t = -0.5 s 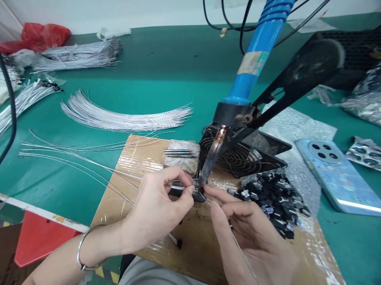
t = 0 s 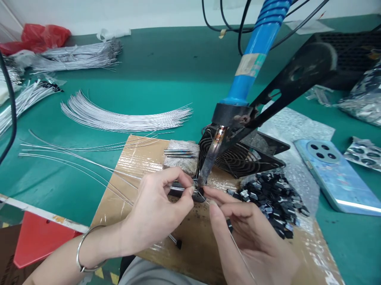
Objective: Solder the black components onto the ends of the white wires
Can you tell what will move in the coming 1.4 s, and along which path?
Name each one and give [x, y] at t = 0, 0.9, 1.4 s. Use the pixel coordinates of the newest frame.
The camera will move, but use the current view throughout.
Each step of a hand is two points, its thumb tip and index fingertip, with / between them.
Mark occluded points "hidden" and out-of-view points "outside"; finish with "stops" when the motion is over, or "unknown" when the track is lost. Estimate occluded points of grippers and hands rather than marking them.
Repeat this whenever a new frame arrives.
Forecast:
silver solder wire: [238, 249] [231, 246] [229, 245]

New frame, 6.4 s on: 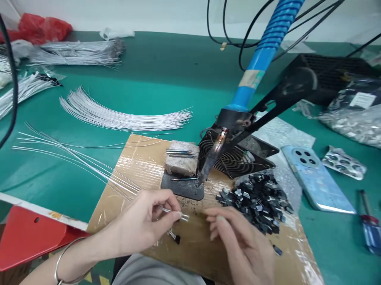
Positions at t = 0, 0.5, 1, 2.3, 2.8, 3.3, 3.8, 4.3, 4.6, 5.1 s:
silver solder wire: [217, 248] [228, 248] [239, 247] [245, 241] [239, 240] [236, 242] [231, 232] [232, 242] [231, 236] [239, 234]
few white wires: [108, 171] [109, 169] [109, 169] [110, 166] [112, 165] stops
small black component: hidden [214, 209] [212, 211] [207, 209] [197, 205] [195, 206] [198, 202] [198, 197] [199, 192] [201, 187]
left hand: [182, 213]/[176, 222] [184, 206]/[180, 212] [182, 205]/[178, 211] [186, 197]/[186, 205] [189, 201]/[188, 210] [192, 202]/[191, 212] [193, 199]/[190, 205] [192, 193]/[190, 199] [193, 190]/[191, 196] [194, 185]/[194, 191]
right hand: [216, 217]/[208, 218] [216, 213]/[219, 213] [214, 214]/[215, 212] [210, 204]/[209, 205] [200, 202]/[197, 204] [200, 203]/[196, 206] [231, 212]/[210, 191] [224, 212]/[222, 232] [216, 209]/[214, 226] [218, 199]/[219, 218]

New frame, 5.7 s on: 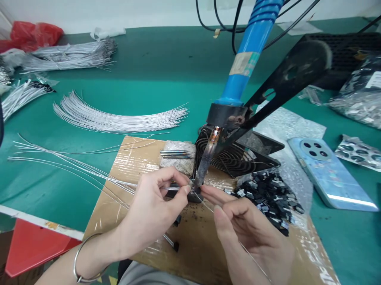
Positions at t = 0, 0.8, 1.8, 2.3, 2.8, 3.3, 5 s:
silver solder wire: [240, 243] [241, 244] [239, 245] [238, 244] [235, 245] [234, 244] [232, 246]
right hand: [215, 203]/[218, 225] [215, 204]/[218, 226] [213, 205]/[215, 226] [213, 206]/[215, 227] [209, 207]/[212, 226] [209, 207]/[213, 225] [206, 208]/[209, 222]

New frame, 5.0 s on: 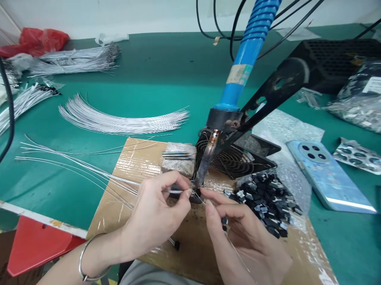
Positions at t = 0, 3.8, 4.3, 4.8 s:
silver solder wire: [231, 243] [272, 228] [288, 240] [252, 249]
few white wires: [106, 173] [91, 171] stops
few white wires: hidden [87, 154] [79, 184] [99, 185]
small black component: [198, 192] [181, 196] stops
left hand: [189, 192]/[191, 197] [144, 141]/[148, 144] [151, 188]/[145, 196] [173, 215]/[169, 219]
right hand: [207, 207]/[209, 220] [277, 219]/[259, 220] [304, 229]/[259, 222] [220, 202]/[222, 200]

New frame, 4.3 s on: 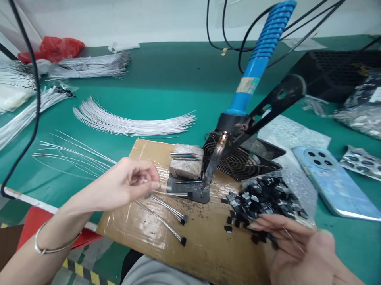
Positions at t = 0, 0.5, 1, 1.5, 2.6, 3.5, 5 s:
silver solder wire: [293, 239] [258, 247] [253, 246] [256, 237] [250, 250] [240, 246] [239, 246]
few white wires: [98, 176] [113, 179] [118, 178] [115, 178] [116, 172] [118, 171] [119, 170]
small black component: hidden [223, 200] [224, 198] [230, 204] [213, 215] [201, 208] [202, 208]
left hand: [161, 184]/[155, 191] [182, 210]/[177, 215] [192, 216]/[188, 225] [189, 218]/[189, 227] [193, 205]/[192, 214] [197, 202]/[194, 214] [199, 203]/[200, 215]
right hand: [309, 229]/[264, 222] [226, 202]/[228, 201] [223, 203]/[225, 200] [234, 207]/[232, 202] [216, 210]/[213, 211] [205, 205]/[200, 201] [205, 206]/[200, 202]

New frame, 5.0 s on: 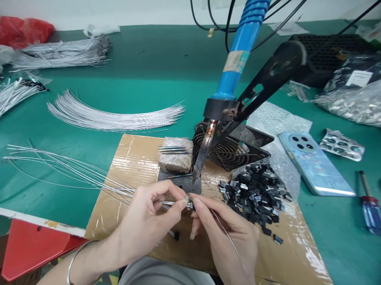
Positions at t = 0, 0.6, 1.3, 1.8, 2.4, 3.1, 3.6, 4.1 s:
silver solder wire: [229, 239] [223, 234] [226, 238] [226, 236] [227, 225] stops
small black component: [192, 204] [195, 204] [195, 196] [194, 190] [195, 183] stops
left hand: [189, 199]/[190, 212] [190, 200]/[187, 208] [187, 193]/[186, 199] [186, 188]/[188, 195] [185, 182]/[188, 188] stops
right hand: [195, 202]/[190, 198] [220, 205]/[202, 190] [211, 211]/[212, 228] [205, 201]/[209, 216] [207, 193]/[209, 208] stops

